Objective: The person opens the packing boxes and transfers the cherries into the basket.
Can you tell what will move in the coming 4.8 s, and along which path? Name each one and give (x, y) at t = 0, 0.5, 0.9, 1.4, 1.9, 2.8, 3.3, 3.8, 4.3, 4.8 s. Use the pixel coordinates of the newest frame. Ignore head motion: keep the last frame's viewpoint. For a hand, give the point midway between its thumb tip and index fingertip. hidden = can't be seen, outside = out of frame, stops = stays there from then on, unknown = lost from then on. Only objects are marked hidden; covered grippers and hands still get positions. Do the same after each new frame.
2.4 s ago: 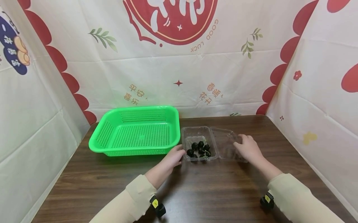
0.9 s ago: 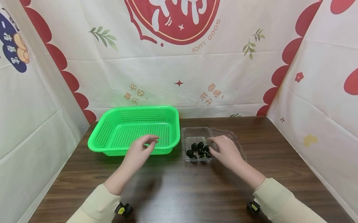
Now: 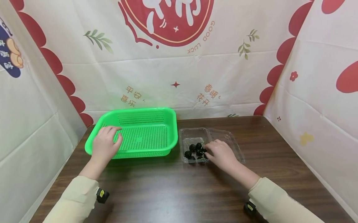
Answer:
green plastic basket: (134, 133) (134, 133) (134, 133) (134, 134) (140, 134) (151, 133) (159, 133) (168, 132) (177, 132) (179, 132)
clear plastic clamshell box: (209, 146) (209, 146) (209, 146) (209, 146) (209, 146) (217, 146) (226, 145) (235, 144) (242, 142) (244, 142)
left hand: (126, 131) (112, 130) (104, 131) (101, 130) (106, 128) (117, 127) (124, 127) (132, 127) (141, 122) (144, 122)
right hand: (210, 151) (210, 152) (210, 152) (210, 152) (209, 152) (221, 150) (231, 150) (240, 149) (248, 148) (249, 147)

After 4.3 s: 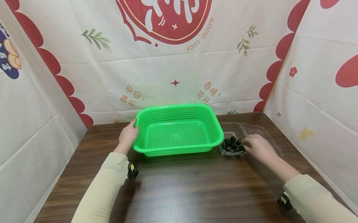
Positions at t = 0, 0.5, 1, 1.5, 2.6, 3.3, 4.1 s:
pair of dark cherries: (230, 141) (230, 141) (230, 141) (230, 141) (235, 140) (233, 135) (227, 122)
right hand: (249, 145) (250, 144) (248, 144) (248, 144) (251, 141) (249, 131) (244, 119)

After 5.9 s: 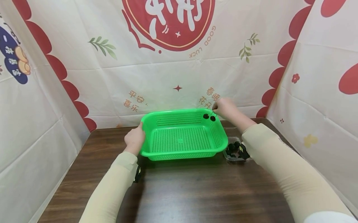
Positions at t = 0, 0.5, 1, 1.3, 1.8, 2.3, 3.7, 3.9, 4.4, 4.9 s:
pair of dark cherries: (209, 117) (204, 120) (204, 121) (204, 122) (202, 124) (200, 125) stops
right hand: (222, 112) (214, 114) (213, 114) (213, 115) (211, 118) (209, 120) (213, 122) (213, 121) (213, 119) (210, 118)

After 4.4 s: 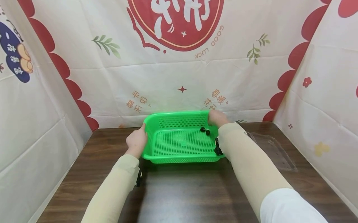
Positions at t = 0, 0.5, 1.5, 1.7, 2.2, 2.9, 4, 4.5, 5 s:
right hand: (218, 122) (215, 121) (213, 116) (214, 118) (219, 123) (228, 126) (244, 145) (247, 154) (252, 158)

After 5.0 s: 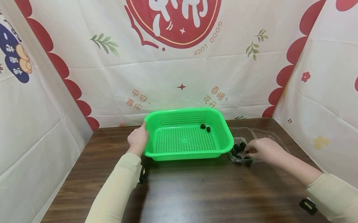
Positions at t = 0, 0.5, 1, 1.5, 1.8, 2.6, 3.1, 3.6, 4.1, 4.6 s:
pair of dark cherries: (243, 158) (243, 158) (243, 158) (243, 158) (243, 158) (248, 157) (246, 154) (243, 151) (241, 145) (232, 138)
right hand: (252, 154) (256, 157) (259, 160) (260, 159) (259, 158) (262, 151) (260, 148) (256, 145) (254, 138) (243, 131)

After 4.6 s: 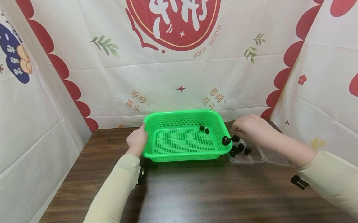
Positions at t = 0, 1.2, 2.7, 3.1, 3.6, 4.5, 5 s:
pair of dark cherries: (230, 139) (210, 136) (205, 134) (205, 135) (203, 136) stops
right hand: (241, 132) (218, 127) (214, 126) (215, 127) stops

